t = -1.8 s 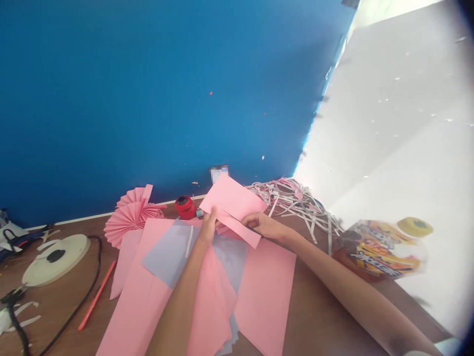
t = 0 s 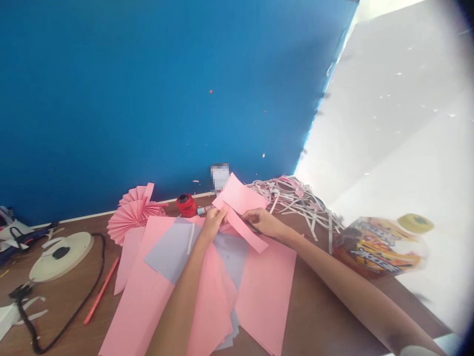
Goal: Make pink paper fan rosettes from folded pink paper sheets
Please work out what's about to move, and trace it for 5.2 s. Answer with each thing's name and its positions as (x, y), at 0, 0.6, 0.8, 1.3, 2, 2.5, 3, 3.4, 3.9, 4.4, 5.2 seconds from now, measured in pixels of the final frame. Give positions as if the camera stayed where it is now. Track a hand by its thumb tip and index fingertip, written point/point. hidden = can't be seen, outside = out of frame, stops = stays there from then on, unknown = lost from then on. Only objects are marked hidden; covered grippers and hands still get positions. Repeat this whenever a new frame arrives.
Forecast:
pink paper sheet: (241, 196) (244, 193) (245, 197) (254, 198) (258, 204) (262, 212) (258, 214) (264, 221) stops
wide pink paper strip: (245, 230) (245, 228) (240, 226) (254, 238) (251, 234) (240, 223) (241, 225) (246, 230) (242, 224) (241, 225) (247, 219)
black-handled scissors: (244, 218) (253, 212) (259, 201) (263, 204) (270, 207) (269, 212) hidden hidden hidden hidden hidden
left hand: (228, 207)/(225, 221) (235, 210)/(232, 221) (230, 207)/(230, 213) (245, 216)/(247, 221) (250, 223)/(247, 213) (243, 215)/(243, 213) (244, 217)/(244, 215) (244, 215)/(245, 211) (235, 209)/(253, 221) (247, 220)/(250, 221) (251, 223)/(253, 222)
right hand: (246, 229)/(241, 225) (246, 214)/(245, 211) (252, 203)/(253, 197) (263, 205)/(266, 198) (278, 207)/(276, 208) (276, 214)/(272, 212) (266, 204)/(263, 208) (249, 214)/(247, 216) (251, 211)/(240, 210) (252, 212)/(242, 211) (252, 208)/(246, 203)

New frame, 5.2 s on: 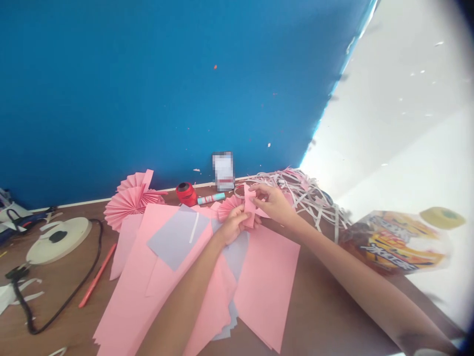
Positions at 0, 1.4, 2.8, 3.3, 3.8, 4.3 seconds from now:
wide pink paper strip: (250, 209) (252, 204) (259, 212) (259, 212) (254, 211) (254, 210)
left hand: (253, 212)/(255, 212) (258, 216)/(264, 221) (262, 226)/(269, 229) (264, 229)/(271, 230) (258, 216)/(263, 223) (258, 214)/(261, 222)
right hand: (255, 198)/(249, 192) (257, 194)/(253, 186) (255, 197)/(252, 200) (258, 194)/(257, 198) (256, 196)/(252, 198) (261, 203)/(251, 199)

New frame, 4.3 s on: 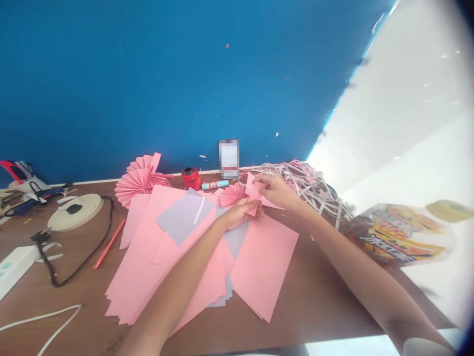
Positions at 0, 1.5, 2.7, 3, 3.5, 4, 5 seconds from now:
wide pink paper strip: (255, 197) (255, 195) (254, 205) (241, 188) (229, 183) (225, 184) (225, 183)
thin white tape ring: (244, 178) (244, 178) (248, 168) (247, 166) (254, 167) (244, 180) (242, 180)
left hand: (259, 200)/(262, 209) (256, 197)/(256, 210) (256, 200)/(257, 212) (249, 194)/(250, 200) (241, 186)/(243, 186) (235, 183)/(239, 189) (235, 183)/(239, 189)
right hand: (263, 190)/(253, 186) (262, 179)/(256, 180) (253, 163)/(250, 159) (257, 164)/(252, 164) (261, 162)/(257, 165) (254, 164)/(254, 174) (255, 198)/(252, 202)

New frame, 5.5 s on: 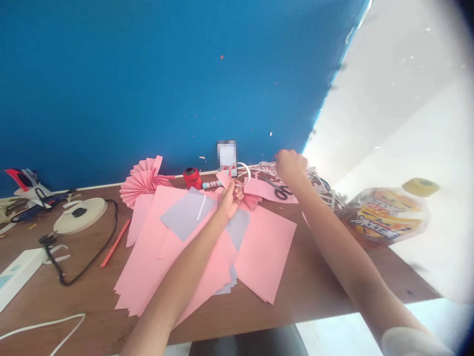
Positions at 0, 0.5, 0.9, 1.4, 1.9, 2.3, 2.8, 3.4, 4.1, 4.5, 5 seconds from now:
wide pink paper strip: (224, 180) (229, 180) (227, 179) (237, 182) (234, 181) (233, 182) (233, 182) (224, 182) (233, 187) (231, 182) (243, 185)
thin white tape ring: (241, 175) (246, 177) (245, 180) (252, 181) (257, 187) (259, 190) (260, 190) (248, 184) (247, 170) (252, 169) (258, 168)
left hand: (235, 179)/(238, 184) (239, 181)/(243, 185) (236, 180)/(239, 185) (248, 189)/(245, 194) (248, 189)/(245, 184) (249, 190)/(246, 185) (250, 191)/(245, 186) (241, 185)/(237, 185) (231, 178)/(241, 175) (239, 181)/(239, 178) (237, 181)/(238, 185)
right hand: (278, 159)/(277, 160) (255, 160)/(251, 160) (254, 176)/(244, 168) (257, 171)/(256, 173) (254, 177)/(249, 181) (256, 181)/(252, 186) (254, 181)/(249, 185) (241, 185)/(236, 172) (251, 174)/(243, 168) (244, 186)/(250, 193) (260, 181)/(261, 187)

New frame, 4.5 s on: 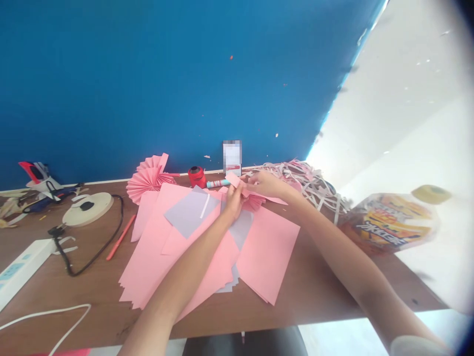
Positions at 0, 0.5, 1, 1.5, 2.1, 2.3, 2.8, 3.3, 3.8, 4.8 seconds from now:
wide pink paper strip: (236, 182) (247, 186) (256, 185) (257, 183) (257, 183) (255, 183) (249, 186) (248, 185) (248, 187) (253, 184)
thin white tape ring: (258, 169) (263, 169) (269, 168) hidden hidden hidden hidden hidden hidden hidden
left hand: (243, 182)/(244, 178) (241, 181)/(243, 185) (252, 185)/(254, 191) (250, 184)/(250, 183) (249, 184)/(248, 182) (250, 186)/(245, 181) (251, 186)/(249, 181) (250, 187)/(249, 181) (254, 187)/(252, 182) (252, 186)/(252, 188)
right hand: (248, 186)/(254, 193) (265, 182)/(266, 188) (275, 175)/(272, 179) (271, 176)/(270, 179) (281, 159)/(273, 152) (268, 170)/(261, 169) (258, 182)/(255, 185) (257, 186)/(254, 188) (258, 185)/(256, 186) (261, 185)/(258, 181)

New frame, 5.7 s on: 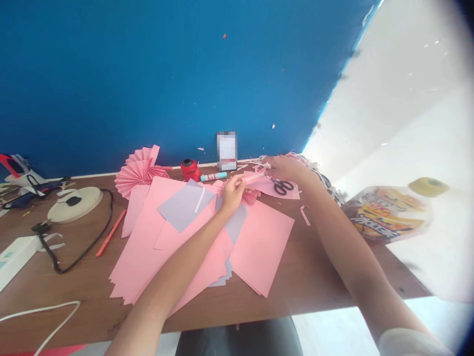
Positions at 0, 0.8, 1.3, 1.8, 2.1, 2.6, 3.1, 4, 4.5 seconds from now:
wide pink paper strip: (253, 177) (250, 178) (243, 180) (246, 177) stops
left hand: (247, 179)/(248, 176) (252, 183)/(250, 179) (249, 181)/(249, 187) (251, 182)/(255, 179) (253, 183)/(253, 174) (251, 181)/(254, 179) (251, 182)/(255, 183) (253, 182)/(255, 187) (255, 183)/(256, 188)
right hand: (268, 171)/(262, 163) (262, 170)/(259, 170) (254, 173)/(245, 170) (255, 171)/(252, 170) (257, 170)/(257, 172) (256, 172)/(255, 174) (254, 172)/(254, 171) (255, 170)/(254, 171) (254, 176)/(255, 181)

